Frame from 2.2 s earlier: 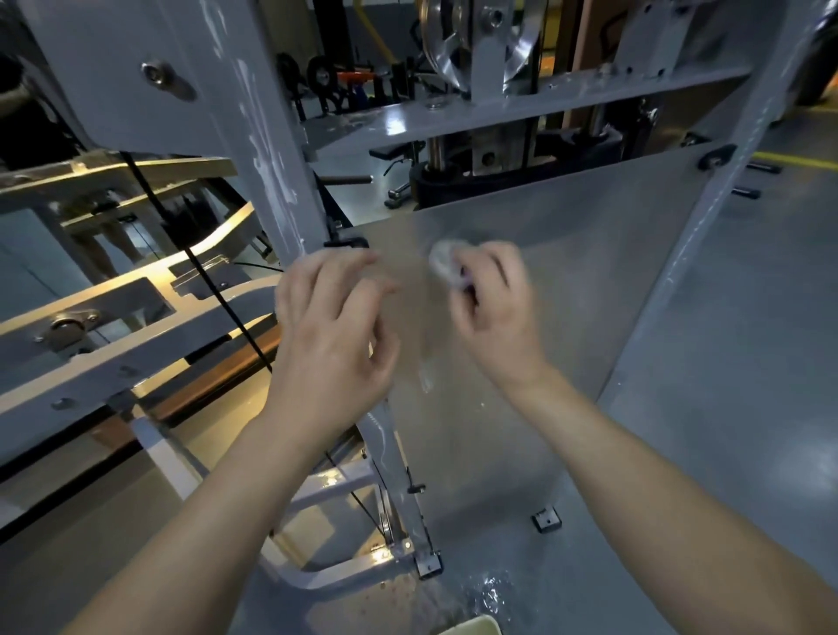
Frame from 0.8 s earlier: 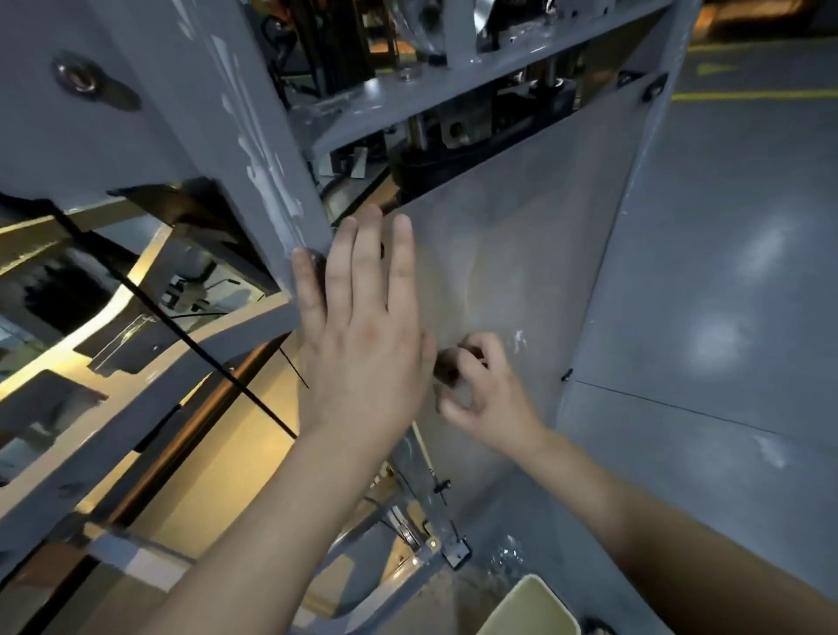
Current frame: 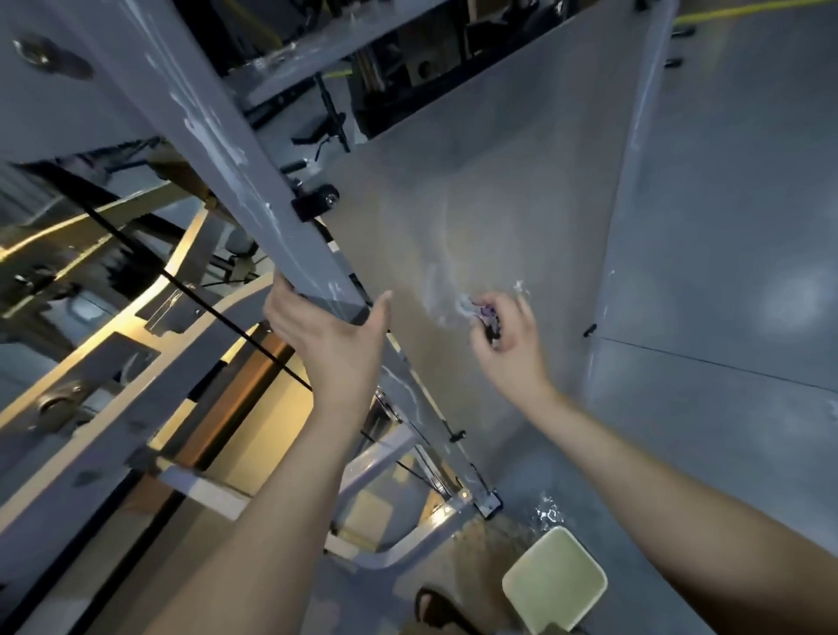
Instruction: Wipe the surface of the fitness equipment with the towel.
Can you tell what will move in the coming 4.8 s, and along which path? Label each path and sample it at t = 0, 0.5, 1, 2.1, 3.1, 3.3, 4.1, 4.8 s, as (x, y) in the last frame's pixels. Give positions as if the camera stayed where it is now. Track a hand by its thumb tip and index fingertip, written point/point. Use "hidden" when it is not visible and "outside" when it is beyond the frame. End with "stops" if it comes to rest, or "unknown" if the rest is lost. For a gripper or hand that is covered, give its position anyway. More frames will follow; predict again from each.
small gray and purple towel: (482, 316) (425, 322) (424, 312) (432, 348) (434, 355) (484, 319) (513, 297) (517, 283)
right hand: (479, 321)/(475, 303) (425, 317)/(417, 306) (434, 309)/(425, 299) (435, 348)/(430, 339) (433, 357)/(428, 349) (478, 312)/(475, 309) (502, 292)/(502, 291) (506, 271)/(508, 278)

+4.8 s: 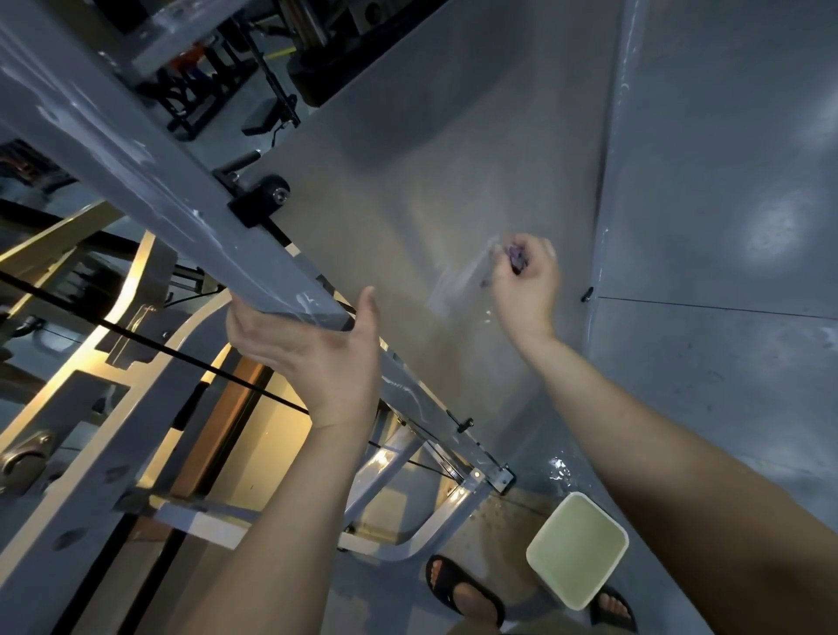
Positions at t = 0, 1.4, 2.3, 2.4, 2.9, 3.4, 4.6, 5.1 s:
small gray and purple towel: (512, 259) (520, 312) (531, 275) (525, 277) (523, 273) (501, 277) (510, 280) (503, 268)
right hand: (499, 247)/(501, 255) (515, 307)/(514, 308) (526, 273)/(528, 273) (517, 272)/(519, 275) (516, 265)/(517, 267) (483, 272)/(483, 275) (507, 267)/(507, 261) (514, 255)/(520, 254)

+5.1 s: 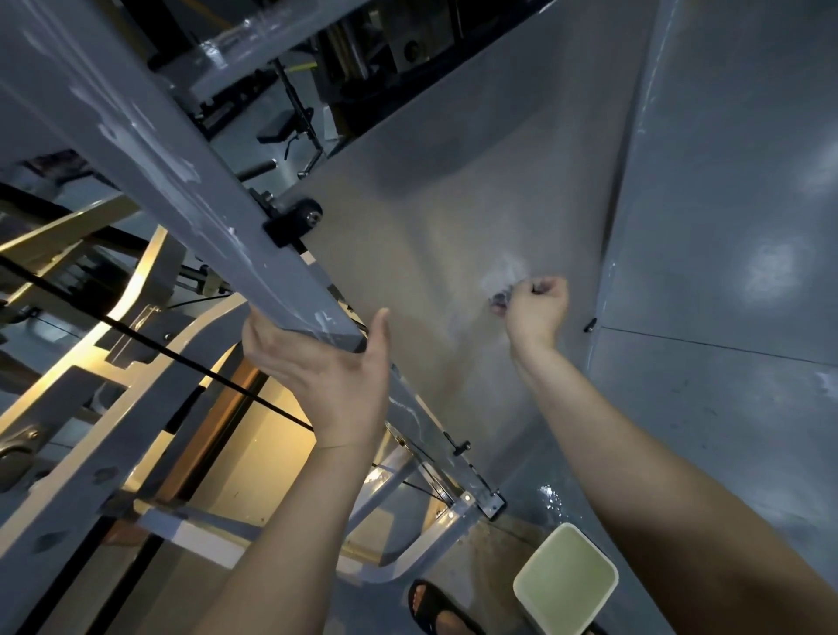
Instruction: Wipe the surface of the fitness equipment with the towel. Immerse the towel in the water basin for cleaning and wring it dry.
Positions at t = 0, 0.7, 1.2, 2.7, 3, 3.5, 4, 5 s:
small gray and purple towel: (513, 296) (525, 291) (508, 325) (465, 334) (473, 341) (517, 471) (549, 565) (573, 581)
left hand: (379, 311)/(259, 309) (378, 311)/(263, 308) (378, 311)/(265, 307) (375, 308)/(259, 311) (377, 308)/(257, 311) (415, 460)/(390, 460) (529, 557)/(527, 585) (551, 580)/(556, 581)
right hand: (525, 284)/(531, 283) (532, 282)/(533, 281) (516, 310)/(515, 312) (481, 326)/(483, 324) (484, 331)/(482, 330) (524, 454)/(528, 458) (570, 544)/(565, 551) (588, 564)/(591, 574)

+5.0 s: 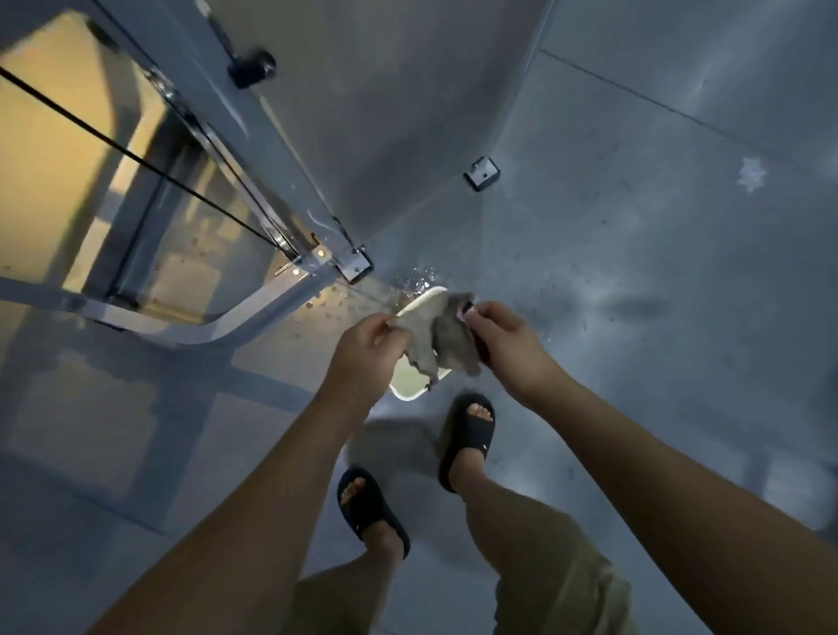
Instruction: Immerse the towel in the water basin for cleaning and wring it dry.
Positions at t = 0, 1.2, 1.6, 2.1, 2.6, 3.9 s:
small gray and purple towel: (440, 338) (415, 336) (424, 340) (420, 327) (420, 340) (420, 353)
left hand: (405, 336)/(413, 338) (407, 326)/(418, 325) (420, 326)/(424, 332) (414, 324)/(414, 328) (405, 344)/(410, 343) (416, 322)/(427, 332)
right hand: (467, 317)/(468, 330) (420, 326)/(419, 332) (419, 316)/(424, 332) (427, 320)/(426, 314) (434, 335)/(431, 337) (410, 321)/(418, 339)

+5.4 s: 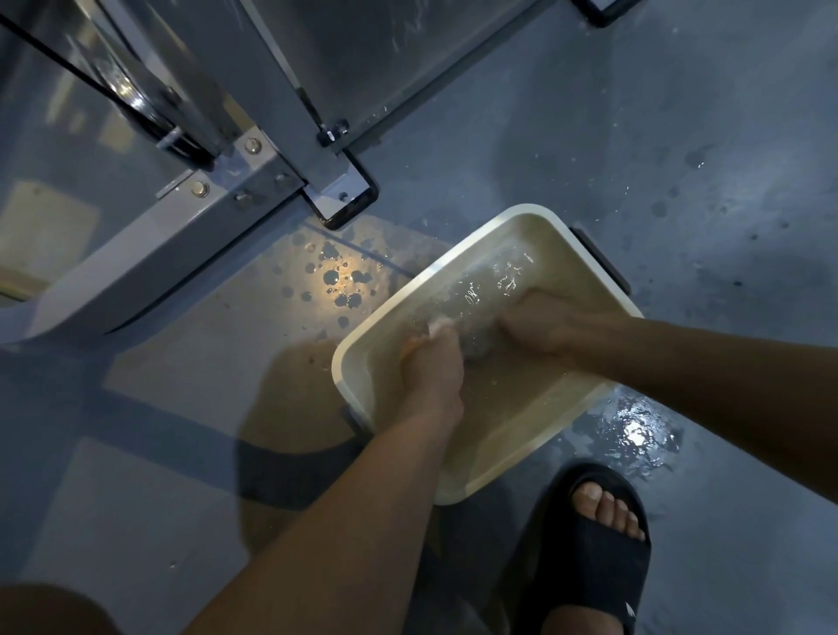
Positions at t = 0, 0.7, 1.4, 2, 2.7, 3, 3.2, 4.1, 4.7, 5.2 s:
small gray and purple towel: (474, 335) (477, 357) (476, 328) (472, 359) (494, 343) (495, 327) (475, 332) (491, 355) (476, 338) (463, 362)
left hand: (444, 314)/(454, 332) (469, 290)/(489, 314) (419, 305)/(441, 317) (440, 319)/(474, 338) (469, 313)/(496, 332) (434, 333)/(441, 340) (439, 340)/(454, 339) (480, 305)/(489, 317) (449, 322)/(451, 327) (435, 339)/(465, 356)
right hand: (500, 312)/(488, 326) (471, 281)/(473, 328) (490, 277)/(502, 301) (447, 318)/(473, 357) (488, 275)/(503, 311) (528, 314)/(516, 289) (498, 313)/(490, 310) (493, 292)/(494, 333) (500, 327)/(496, 319) (433, 327)/(465, 380)

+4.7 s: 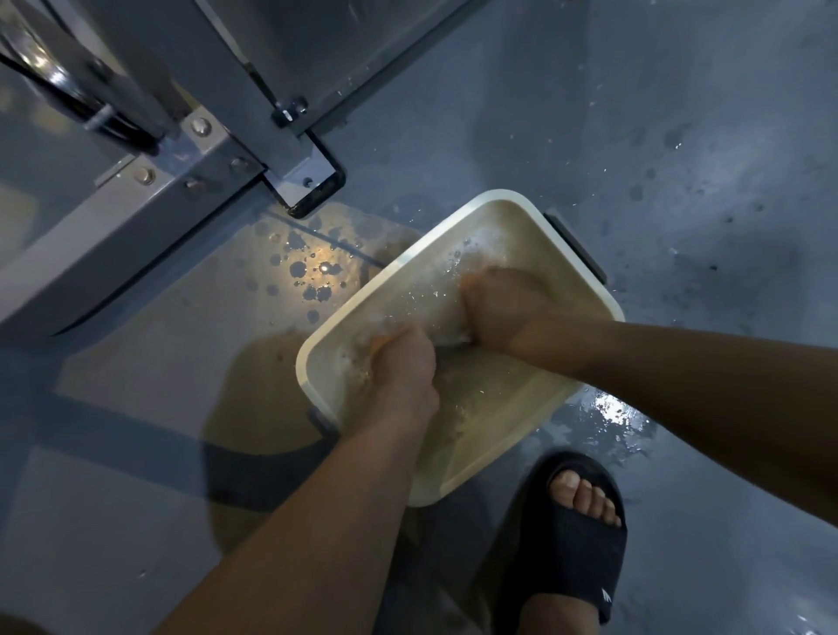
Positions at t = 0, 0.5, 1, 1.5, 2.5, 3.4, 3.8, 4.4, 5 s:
small gray and purple towel: (452, 330) (437, 357) (455, 355) (448, 347) (446, 339) (444, 367) (432, 356) (446, 334) (459, 342)
left hand: (423, 314)/(426, 318) (409, 332)/(439, 350) (445, 326)/(450, 335) (425, 331)/(462, 346) (441, 319)/(450, 328) (420, 336)/(449, 349) (440, 317)/(459, 325) (424, 309)/(446, 317) (449, 312)/(471, 339)
right hand: (476, 318)/(472, 310) (404, 323)/(439, 377) (459, 287)/(456, 319) (467, 323)/(484, 310) (455, 319)/(459, 342) (402, 311)/(440, 376) (436, 291)/(448, 346) (438, 297)/(470, 297) (451, 319)/(458, 326)

